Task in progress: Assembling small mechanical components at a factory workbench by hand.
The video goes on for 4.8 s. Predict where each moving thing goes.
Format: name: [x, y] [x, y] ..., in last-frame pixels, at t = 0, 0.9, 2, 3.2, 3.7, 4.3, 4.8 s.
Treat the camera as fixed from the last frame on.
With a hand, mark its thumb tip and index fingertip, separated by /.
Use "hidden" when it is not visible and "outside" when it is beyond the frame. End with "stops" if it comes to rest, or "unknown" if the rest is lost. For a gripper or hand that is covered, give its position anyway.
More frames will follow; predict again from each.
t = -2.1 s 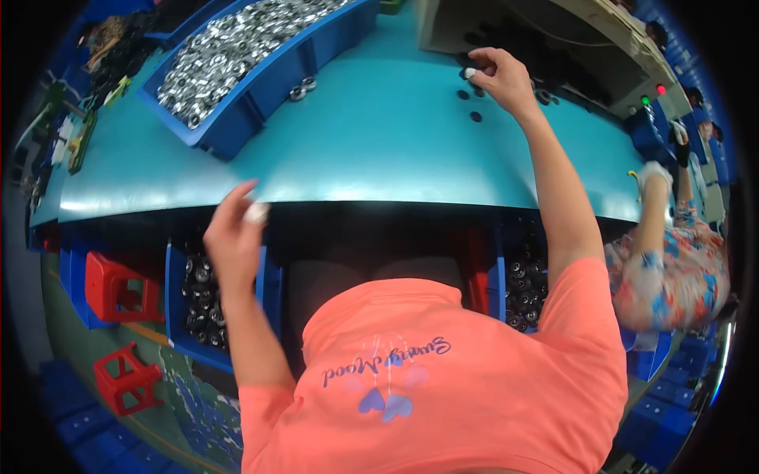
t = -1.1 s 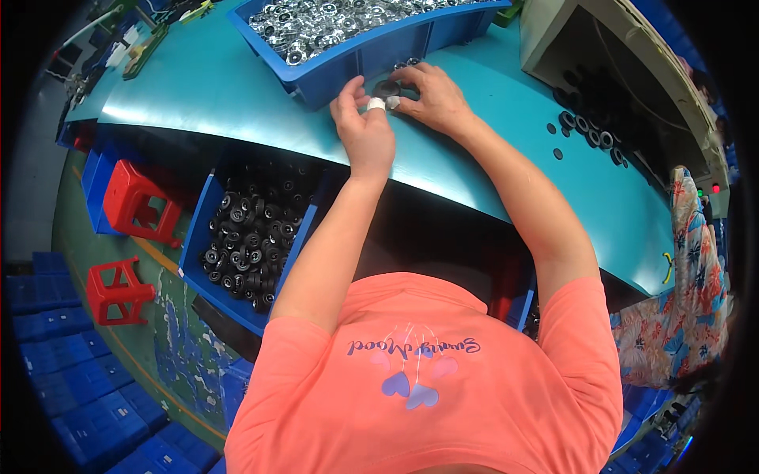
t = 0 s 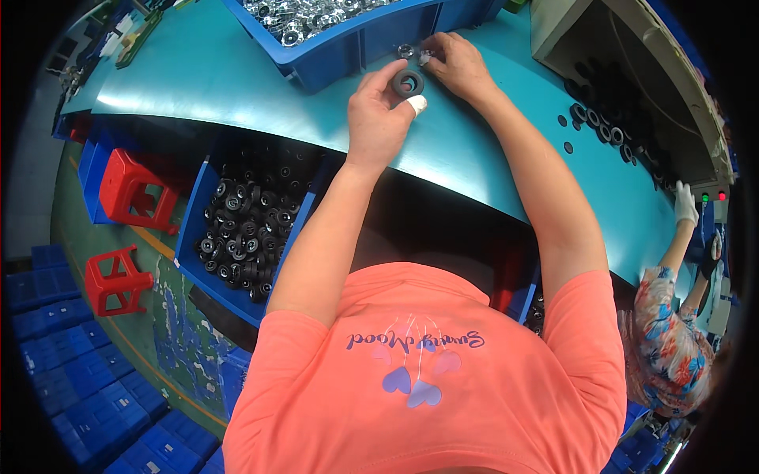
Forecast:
black rubber tire: [408, 84] [393, 79] [402, 81] [405, 89] [409, 88] [400, 85] [408, 86]
chrome wheel hub: [423, 55] [425, 84] [428, 83] [419, 81] [420, 89] [402, 87] [408, 87]
left hand: [422, 102]/[407, 65] [371, 64]/[394, 59] [382, 69]/[413, 75] [394, 73]/[416, 70] [404, 78]/[421, 74] [408, 85]/[412, 75] [411, 84]/[420, 75]
right hand: [427, 62]/[425, 46] [430, 93]/[420, 75] [430, 95]/[424, 70] [425, 99]/[423, 77] [424, 102]/[425, 78] [416, 108]/[411, 89] [432, 104]/[422, 88]

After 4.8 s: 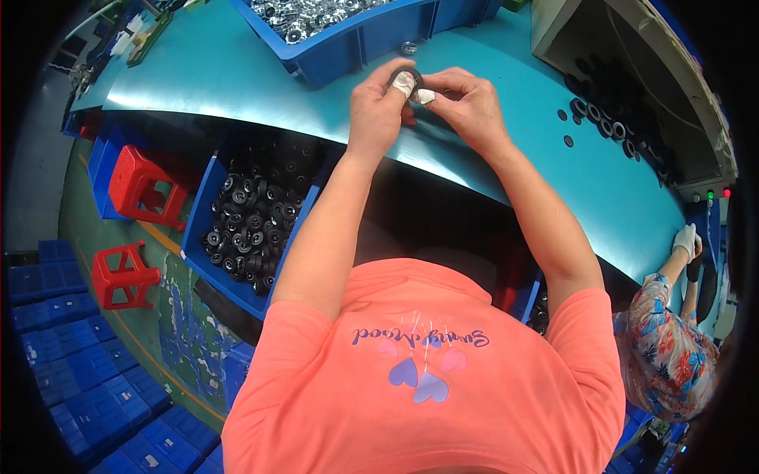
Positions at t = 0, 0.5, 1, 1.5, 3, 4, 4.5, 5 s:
black rubber tire: [406, 81] [411, 77] [424, 89] [414, 83] hidden hidden hidden hidden
chrome wheel hub: [406, 81] [411, 77] [424, 89] [415, 82] hidden hidden hidden hidden
black rubber tire: hidden hidden hidden hidden [580, 109] [398, 94] [395, 85] [390, 78]
chrome wheel hub: [408, 49] [408, 49] [408, 49] [408, 49] [408, 49] [407, 52] [424, 50] [422, 76]
left hand: [409, 78]/[417, 69] [421, 90]/[418, 55] [428, 103]/[432, 71] [435, 97]/[421, 69] [230, 210]/[213, 198] [418, 111]/[404, 69] [389, 82]/[405, 75] [363, 72]/[398, 72]
right hand: [430, 98]/[420, 82] [428, 91]/[420, 73] [430, 91]/[427, 82] [438, 80]/[423, 76] [573, 113]/[584, 102] [410, 61]/[410, 43] [424, 56]/[423, 45] [428, 85]/[420, 69]

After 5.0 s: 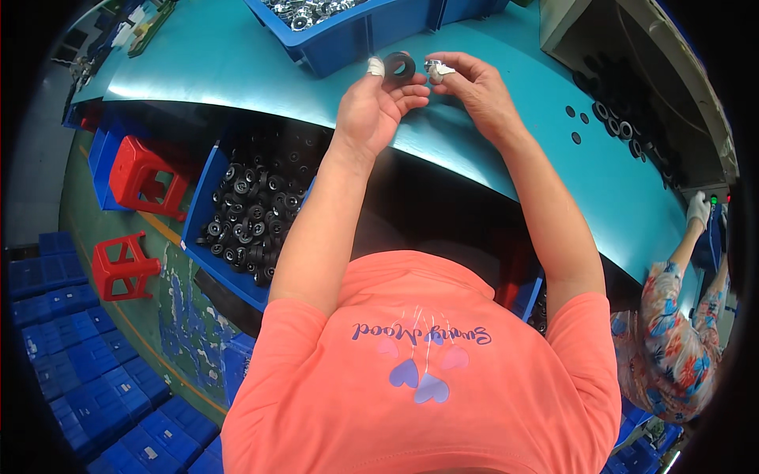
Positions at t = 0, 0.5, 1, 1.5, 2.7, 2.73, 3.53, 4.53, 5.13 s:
black rubber tire: [400, 68] [406, 71] [405, 73] [408, 76] [402, 76] [402, 76] [417, 80] [421, 83] [427, 86]
chrome wheel hub: [433, 66] [432, 65] [435, 66] [419, 75] [404, 77] [404, 78] [418, 82] [422, 83] [429, 85]
left hand: [372, 60]/[408, 61] [375, 58]/[416, 60] [376, 62]/[414, 63] [391, 64]/[420, 64] [408, 74]/[413, 63] [408, 73]/[413, 63] [433, 99]/[427, 62] [440, 99]/[431, 64] [445, 102]/[437, 65]
right hand: [438, 75]/[430, 59] [434, 78]/[430, 57] [433, 77]/[431, 52] [422, 90]/[422, 67] [424, 88]/[413, 75] [424, 87]/[413, 74] [421, 88]/[417, 81] [442, 84]/[425, 78] [440, 88]/[430, 80]

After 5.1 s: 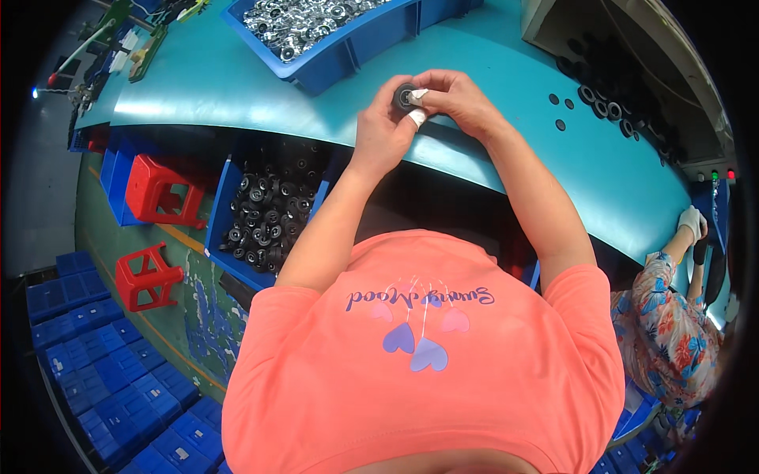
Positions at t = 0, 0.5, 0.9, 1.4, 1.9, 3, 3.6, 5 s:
chrome wheel hub: [407, 97] [391, 97] [392, 95] [393, 94] hidden [398, 102] hidden hidden
left hand: [422, 111]/[412, 78] [394, 99]/[392, 81] [400, 98]/[394, 81] [409, 105]/[396, 77] [399, 104]/[397, 91] [415, 118]/[398, 89] [262, 206]/[248, 180] [310, 5]/outside
right hand: [417, 98]/[409, 89] [414, 100]/[403, 93] [415, 98]/[403, 90] [417, 98]/[402, 89] [415, 92]/[406, 88] [409, 89]/[402, 87] [289, 42]/[280, 7] [437, 58]/[435, 32]

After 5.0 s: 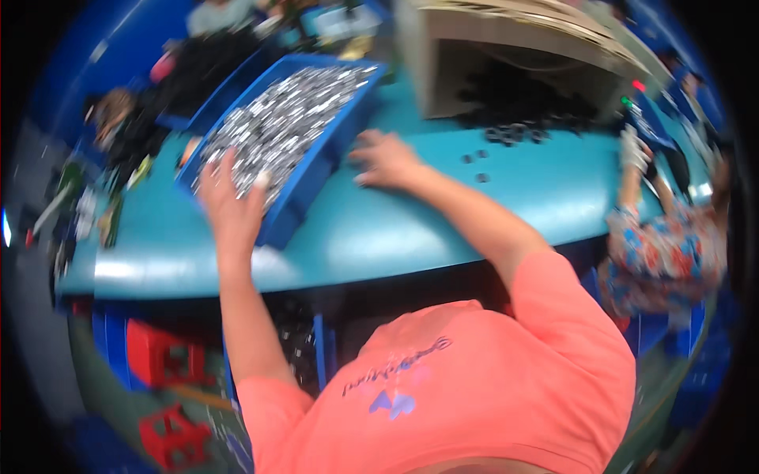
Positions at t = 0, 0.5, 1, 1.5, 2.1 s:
large handful of chrome hubs: hidden [274, 162] [269, 144] [353, 108] [367, 169]
left hand: [256, 183]/[230, 157] [274, 187]/[250, 155] [267, 137]/[258, 136] [361, 107]/[347, 96] [368, 172]/[362, 158]
right hand: [364, 181]/[354, 158] [298, 155]/[274, 129] [271, 166]/[260, 138] [351, 121]/[345, 93] [371, 178]/[361, 151]

